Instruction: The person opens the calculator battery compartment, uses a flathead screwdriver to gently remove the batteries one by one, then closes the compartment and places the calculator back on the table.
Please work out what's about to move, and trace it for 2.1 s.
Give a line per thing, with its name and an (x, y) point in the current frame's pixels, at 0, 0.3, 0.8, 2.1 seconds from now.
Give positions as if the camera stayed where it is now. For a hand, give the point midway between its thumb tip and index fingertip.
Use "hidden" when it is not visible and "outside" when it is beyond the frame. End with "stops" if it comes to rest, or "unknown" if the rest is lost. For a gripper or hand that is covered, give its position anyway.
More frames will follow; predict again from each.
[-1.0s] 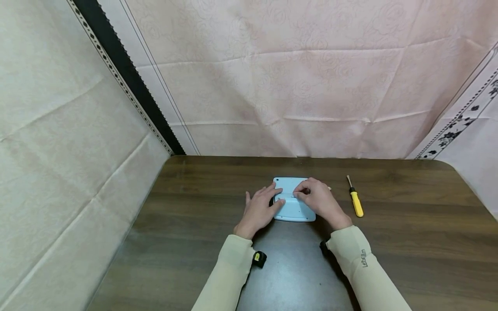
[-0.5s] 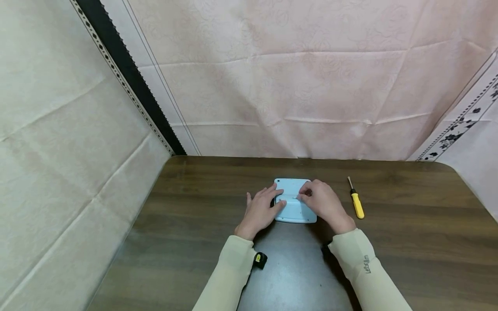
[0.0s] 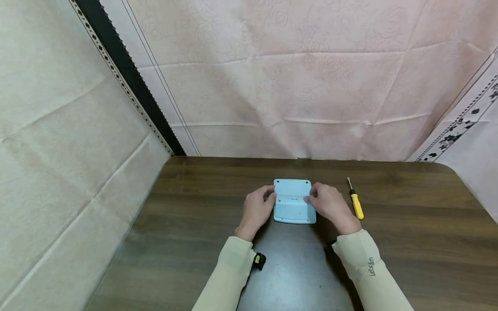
light blue calculator: (294, 201) (294, 201) (292, 201) (289, 190)
right hand: (307, 198) (307, 197) (304, 194) (306, 186)

